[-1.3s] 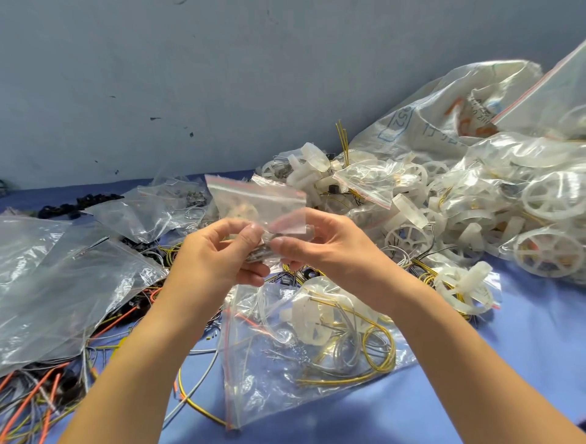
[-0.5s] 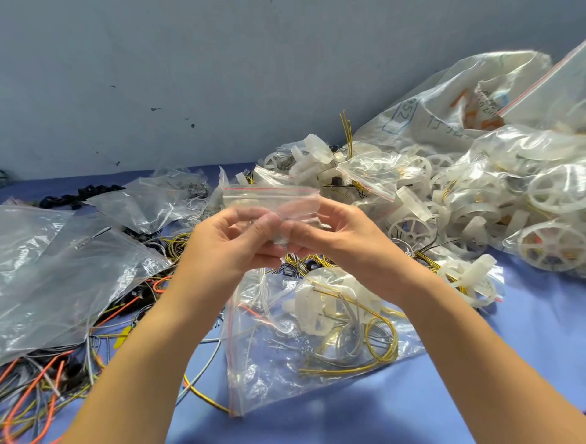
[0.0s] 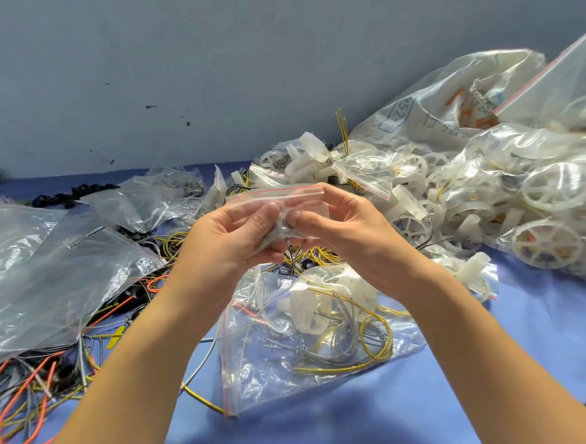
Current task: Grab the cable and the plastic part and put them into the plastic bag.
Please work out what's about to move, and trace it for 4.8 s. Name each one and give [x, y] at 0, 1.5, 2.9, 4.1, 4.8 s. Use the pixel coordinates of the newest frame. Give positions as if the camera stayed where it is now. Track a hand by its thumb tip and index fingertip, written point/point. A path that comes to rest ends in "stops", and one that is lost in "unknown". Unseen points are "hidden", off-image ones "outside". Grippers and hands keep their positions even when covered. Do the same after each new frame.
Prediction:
small zip bag of parts: [278, 210] [192, 348] [319, 359] stops
clear zip bag with white wheels and cables: [307, 337] [290, 335] [308, 335] [308, 335] [307, 340]
small black plastic part: hidden hidden [301, 266] [276, 224] [233, 332]
left hand: [274, 210]/[287, 207] [183, 354]/[201, 339] [294, 261]/[301, 265] [265, 212]/[280, 225] [237, 316]/[238, 327]
right hand: [292, 220]/[283, 208] [231, 268]/[235, 258] [307, 256]/[305, 261] [285, 218]/[281, 230] [244, 273]/[257, 281]

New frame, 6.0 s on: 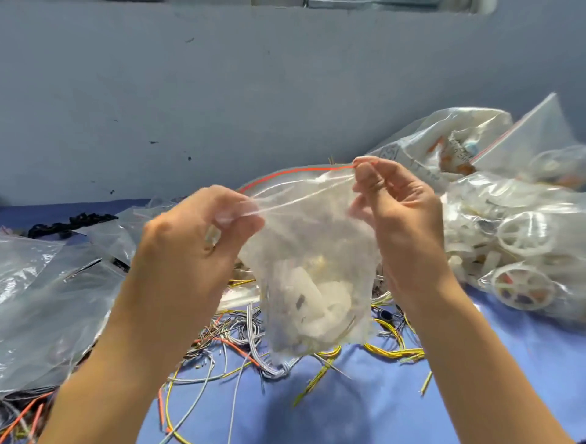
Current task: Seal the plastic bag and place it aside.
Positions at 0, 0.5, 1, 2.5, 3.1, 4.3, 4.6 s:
clear zip bag with white wheels and cables: [311, 261] [315, 299] [316, 316] [309, 333] [301, 333] [287, 338] [283, 336]
left hand: [261, 221]/[257, 220] [246, 228]/[253, 212] [255, 262]/[265, 239] [259, 259]/[263, 257] [260, 257]/[260, 258] [270, 253]/[268, 254] [267, 248]/[269, 250]
right hand: [356, 169]/[352, 171] [375, 192]/[366, 181] [292, 236]/[294, 195] [288, 244]/[286, 246] [289, 247]/[288, 249] [278, 248]/[277, 245] [282, 242]/[284, 240]

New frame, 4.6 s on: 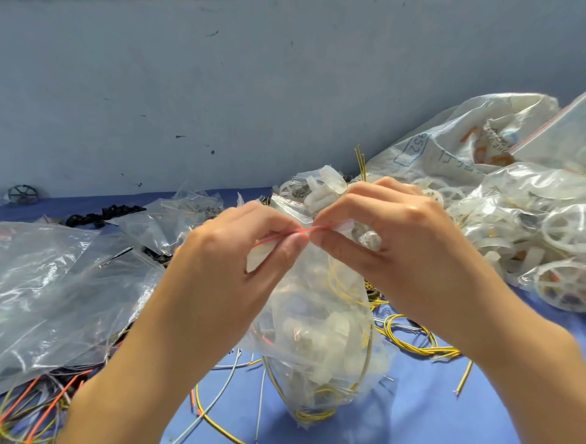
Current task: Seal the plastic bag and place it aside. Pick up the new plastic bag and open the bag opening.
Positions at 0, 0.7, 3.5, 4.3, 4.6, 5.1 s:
clear zip bag with red strip: [78, 307] [78, 307] hidden [97, 296] [140, 242] [263, 229]
left hand: [300, 234]/[301, 237] [325, 225]/[320, 232] [346, 247]/[350, 234] [113, 299]/[119, 304] [119, 250]/[141, 255] [257, 268]/[267, 258]
right hand: [315, 228]/[315, 227] [304, 216]/[326, 233] [360, 230]/[351, 206] [222, 286]/[214, 271] [242, 266]/[231, 253] [317, 248]/[301, 254]

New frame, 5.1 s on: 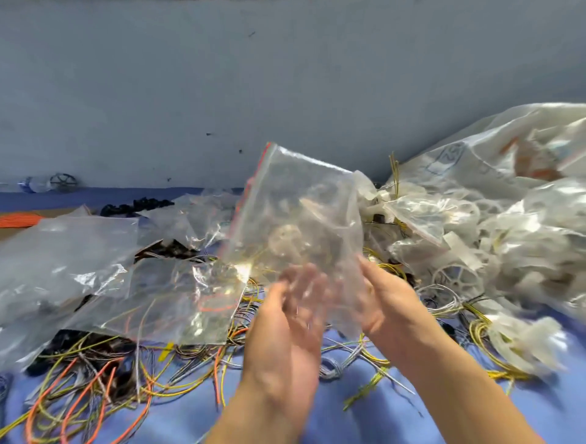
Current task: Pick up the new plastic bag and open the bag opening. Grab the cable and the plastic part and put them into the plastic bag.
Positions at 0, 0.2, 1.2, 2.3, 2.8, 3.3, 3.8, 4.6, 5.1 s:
clear zip bag with red strip: [298, 233] [341, 276] [383, 348] [371, 360] [371, 360] [371, 360] [371, 360] [388, 353] [393, 356]
coiled yellow cable: hidden hidden [325, 260] [320, 260] [340, 233] [321, 296] [330, 263] [261, 315] [272, 344]
left hand: [292, 273]/[303, 264] [361, 328]/[397, 350] [399, 421]/[403, 412] [318, 279]/[314, 264] [314, 233]/[317, 241] [289, 279]/[297, 273] [306, 272]/[316, 279] [234, 323]/[246, 315] [244, 342]/[259, 344]
right hand: [351, 257]/[333, 261] [402, 264]/[399, 255] [446, 279]/[442, 293] [446, 289]/[443, 270] [389, 264]/[393, 223] [345, 303]/[344, 320] [317, 296]/[302, 288] [310, 356]/[279, 351] [309, 342]/[301, 340]

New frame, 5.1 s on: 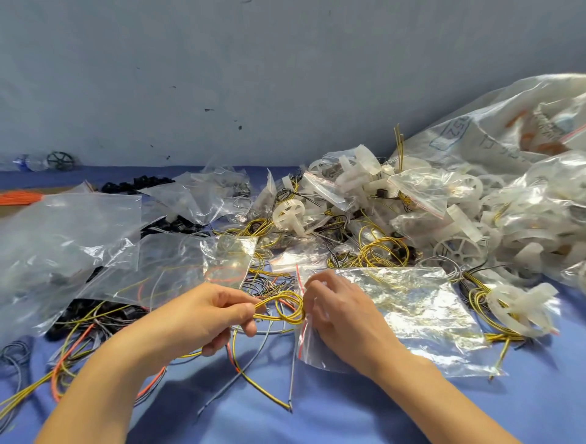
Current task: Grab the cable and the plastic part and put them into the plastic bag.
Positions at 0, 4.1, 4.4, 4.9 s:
clear zip bag with red strip: [394, 320] [266, 292] [420, 266] [407, 336]
coiled yellow cable: [280, 308] [308, 329] [500, 319] [478, 404]
coiled grey cable: hidden [447, 236] [469, 229] [508, 215]
left hand: [252, 308]/[266, 309] [251, 256]/[261, 264] [345, 209]/[368, 225] [324, 263]/[296, 308]
right hand: [314, 308]/[307, 306] [434, 242]/[430, 244] [444, 241]/[439, 236] [510, 222]/[508, 207]

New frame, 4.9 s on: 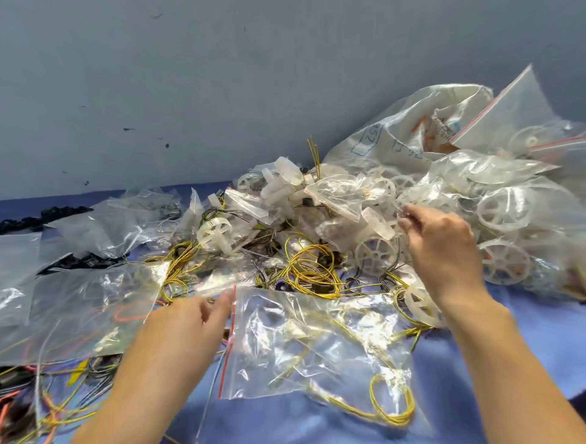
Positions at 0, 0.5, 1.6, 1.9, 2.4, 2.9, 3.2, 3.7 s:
clear zip bag with red strip: [316, 348] [307, 359] stops
coiled grey cable: [403, 214] [293, 292] [257, 274] [228, 253] [238, 258] [238, 257] [243, 258] [238, 266]
left hand: [231, 286]/[206, 339] [270, 274]/[284, 253] [211, 262]/[230, 277] [156, 250]/[176, 261] [169, 243]/[192, 256] [174, 242]/[198, 254] [220, 267]/[245, 279] [215, 275]/[233, 285]
right hand: [405, 221]/[403, 207] [288, 264]/[281, 259] [288, 260]/[287, 270] [314, 248]/[309, 264] [263, 257]/[250, 243] [244, 272]/[220, 285] [251, 256]/[225, 267] [236, 276]/[232, 278]

